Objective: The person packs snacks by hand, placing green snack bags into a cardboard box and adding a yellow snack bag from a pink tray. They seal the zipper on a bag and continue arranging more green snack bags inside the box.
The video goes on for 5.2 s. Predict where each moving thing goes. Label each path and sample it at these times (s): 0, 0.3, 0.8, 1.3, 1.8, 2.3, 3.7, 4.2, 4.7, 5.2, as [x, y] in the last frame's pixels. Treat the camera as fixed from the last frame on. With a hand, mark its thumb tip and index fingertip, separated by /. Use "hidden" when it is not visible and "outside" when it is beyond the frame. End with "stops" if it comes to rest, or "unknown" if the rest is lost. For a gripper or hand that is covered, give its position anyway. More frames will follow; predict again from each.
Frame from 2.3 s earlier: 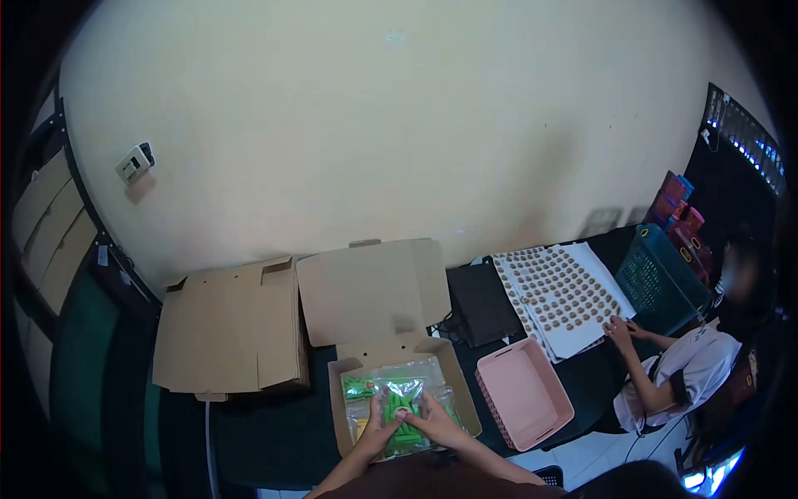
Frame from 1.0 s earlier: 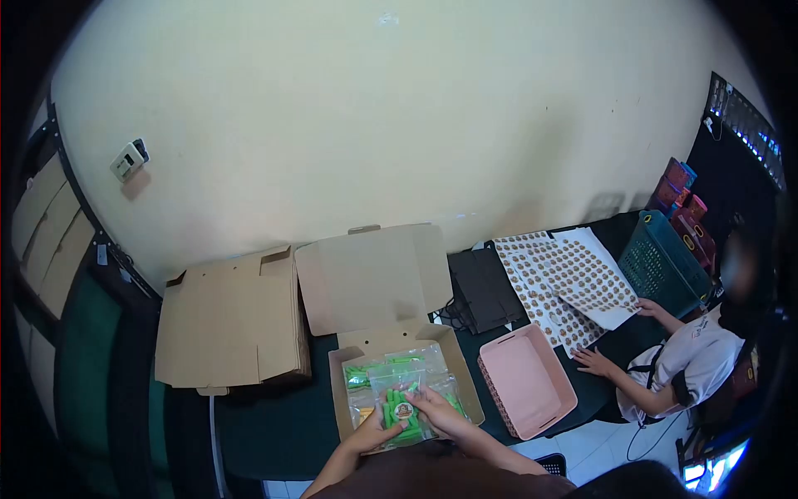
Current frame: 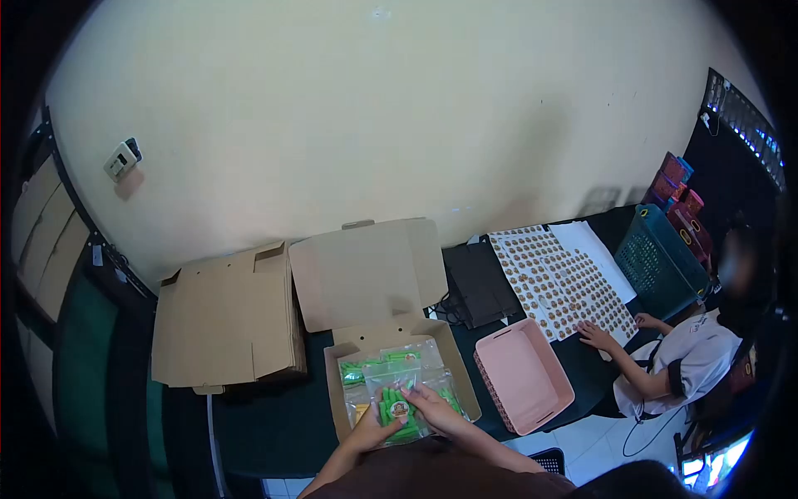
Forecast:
clear zip bag of green snacks: [398, 408] [415, 408] [412, 424] [405, 407] [404, 417] [399, 416] [411, 416] [403, 392] [407, 400] [402, 420]
left hand: [405, 420]/[391, 389] [410, 423]/[398, 388] [384, 402]/[389, 400] [407, 409]/[396, 381] [402, 408]/[400, 402] [378, 401]/[386, 393] [379, 390]/[386, 376] [398, 395]/[392, 381] [403, 404]/[396, 385] [379, 394]/[386, 387]
right hand: [402, 395]/[395, 387] [420, 383]/[415, 382] [415, 394]/[403, 396] [407, 394]/[398, 374] [409, 399]/[406, 391] [414, 396]/[398, 393] [416, 384]/[404, 384] [409, 387]/[407, 374] [416, 385]/[411, 381] [412, 395]/[407, 394]

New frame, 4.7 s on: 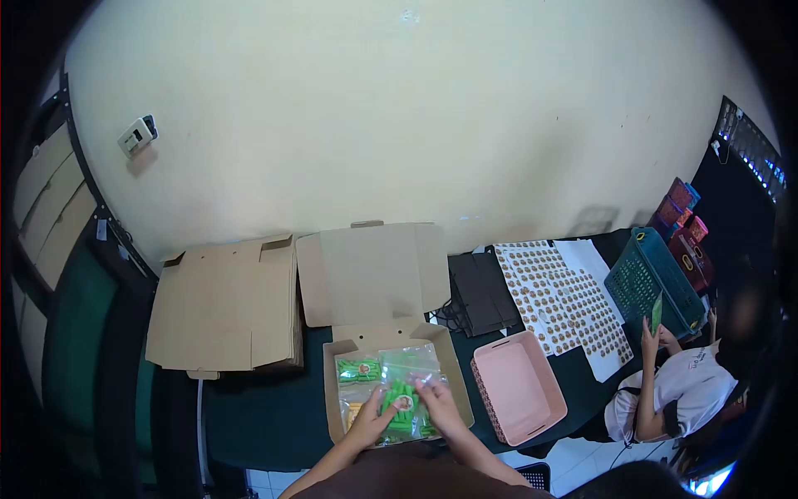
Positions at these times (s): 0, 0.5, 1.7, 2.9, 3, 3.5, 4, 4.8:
clear zip bag of green snacks: [403, 402] [396, 421] [397, 417] [391, 423] [390, 422] [391, 401] [389, 399] [382, 413]
left hand: [398, 405]/[393, 386] [376, 393]/[383, 387] [385, 395]/[393, 390] [370, 391]/[381, 388] [367, 390]/[380, 388] [406, 414]/[388, 384] [381, 397]/[379, 389] [366, 418]/[360, 408]
right hand: [414, 388]/[408, 383] [409, 397]/[403, 396] [403, 391]/[402, 387] [401, 384]/[392, 391] [405, 382]/[396, 394] [418, 374]/[401, 375] [397, 393]/[391, 391] [396, 401]/[391, 401]

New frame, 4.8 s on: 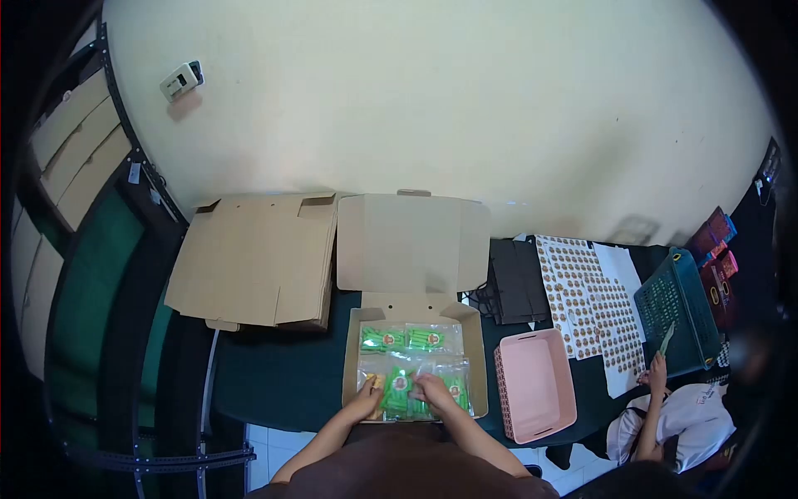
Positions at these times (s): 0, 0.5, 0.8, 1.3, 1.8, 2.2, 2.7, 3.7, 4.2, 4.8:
clear zip bag of green snacks: [398, 388] [377, 388] stops
left hand: [381, 390]/[377, 380] [376, 384]/[362, 359] [384, 414]/[393, 392] [385, 414]/[391, 391] [384, 406]/[390, 394] [384, 408]/[390, 396] [391, 404]/[391, 381] [398, 371]/[395, 345] [407, 409]/[413, 381] [417, 405]/[426, 384]
right hand: [415, 378]/[410, 377] [394, 391]/[397, 377] [410, 396]/[409, 379] [411, 392]/[420, 366] [430, 391]/[436, 376] [434, 394]/[440, 384] [450, 387]/[457, 375] [420, 361]/[426, 342] [427, 390]/[423, 380] [451, 394]/[447, 384]

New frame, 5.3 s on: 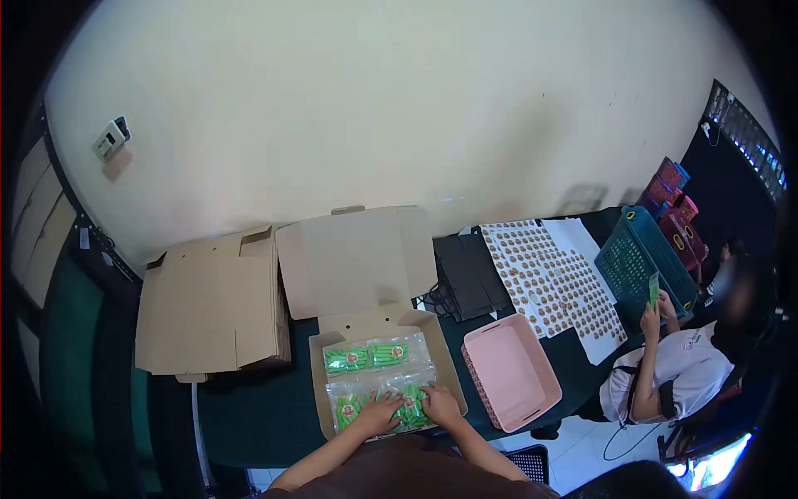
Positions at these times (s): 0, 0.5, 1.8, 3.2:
left hand: [399, 420]/[405, 398] [402, 417]/[408, 402] [362, 387]/[349, 363] [360, 409]/[351, 386]
right hand: [426, 398]/[423, 388] [430, 402]/[424, 385] [386, 384]/[383, 366] [409, 396]/[408, 382]

